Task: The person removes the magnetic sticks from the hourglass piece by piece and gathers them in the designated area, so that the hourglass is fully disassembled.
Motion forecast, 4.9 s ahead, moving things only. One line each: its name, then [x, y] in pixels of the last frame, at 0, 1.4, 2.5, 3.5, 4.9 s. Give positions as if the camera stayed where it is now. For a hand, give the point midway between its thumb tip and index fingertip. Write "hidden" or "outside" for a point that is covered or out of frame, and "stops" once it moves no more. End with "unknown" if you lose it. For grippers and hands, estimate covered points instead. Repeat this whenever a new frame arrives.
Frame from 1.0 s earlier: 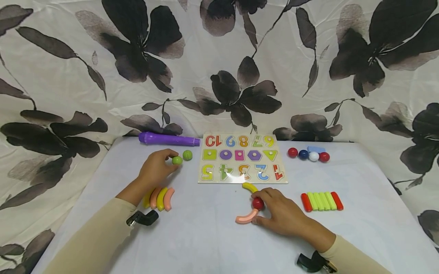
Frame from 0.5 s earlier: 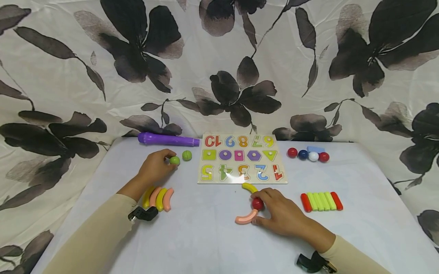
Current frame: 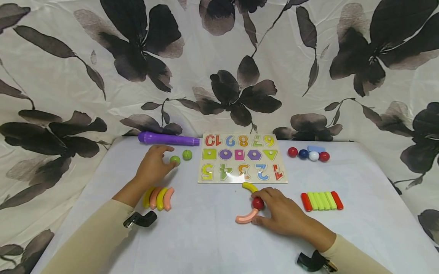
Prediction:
yellow curved magnetic stick: [250, 186] [238, 210] [234, 217] [213, 209] [177, 198]
red magnetic ball: [258, 203] [253, 204] [247, 203] stops
pink curved magnetic stick: [248, 218] hidden [257, 204] stops
left hand: [170, 156] [225, 208] [232, 217] [211, 208] [176, 198]

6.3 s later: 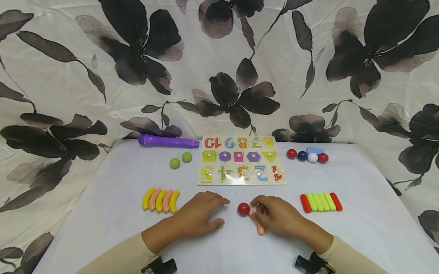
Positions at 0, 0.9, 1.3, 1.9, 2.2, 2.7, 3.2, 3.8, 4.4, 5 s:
red magnetic ball: [244, 209] [245, 208] [245, 207] [243, 209] [240, 208] [238, 207] [225, 197] [186, 170] [162, 163] [163, 163]
pink curved magnetic stick: [258, 222] [248, 227] [247, 227] [246, 227] [245, 227] [243, 226] [240, 228] stops
left hand: [220, 211] [240, 224] [242, 221] [240, 213] [235, 207] [234, 208] [220, 196] [182, 170] [156, 163] [157, 163]
right hand: [245, 210] [241, 210] [240, 210] [240, 210] [241, 215] [234, 224] stops

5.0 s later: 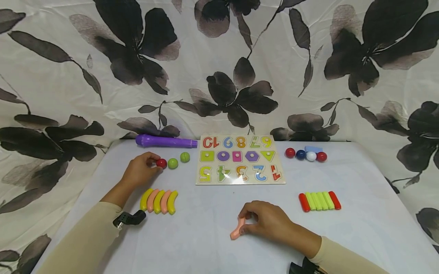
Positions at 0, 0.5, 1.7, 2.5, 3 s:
pink curved magnetic stick: [239, 229] [240, 228] [239, 225] [224, 221] [199, 204]
left hand: [155, 164] [154, 159] [235, 234] [224, 221] [198, 204]
right hand: [233, 224] [233, 222] [245, 213] stops

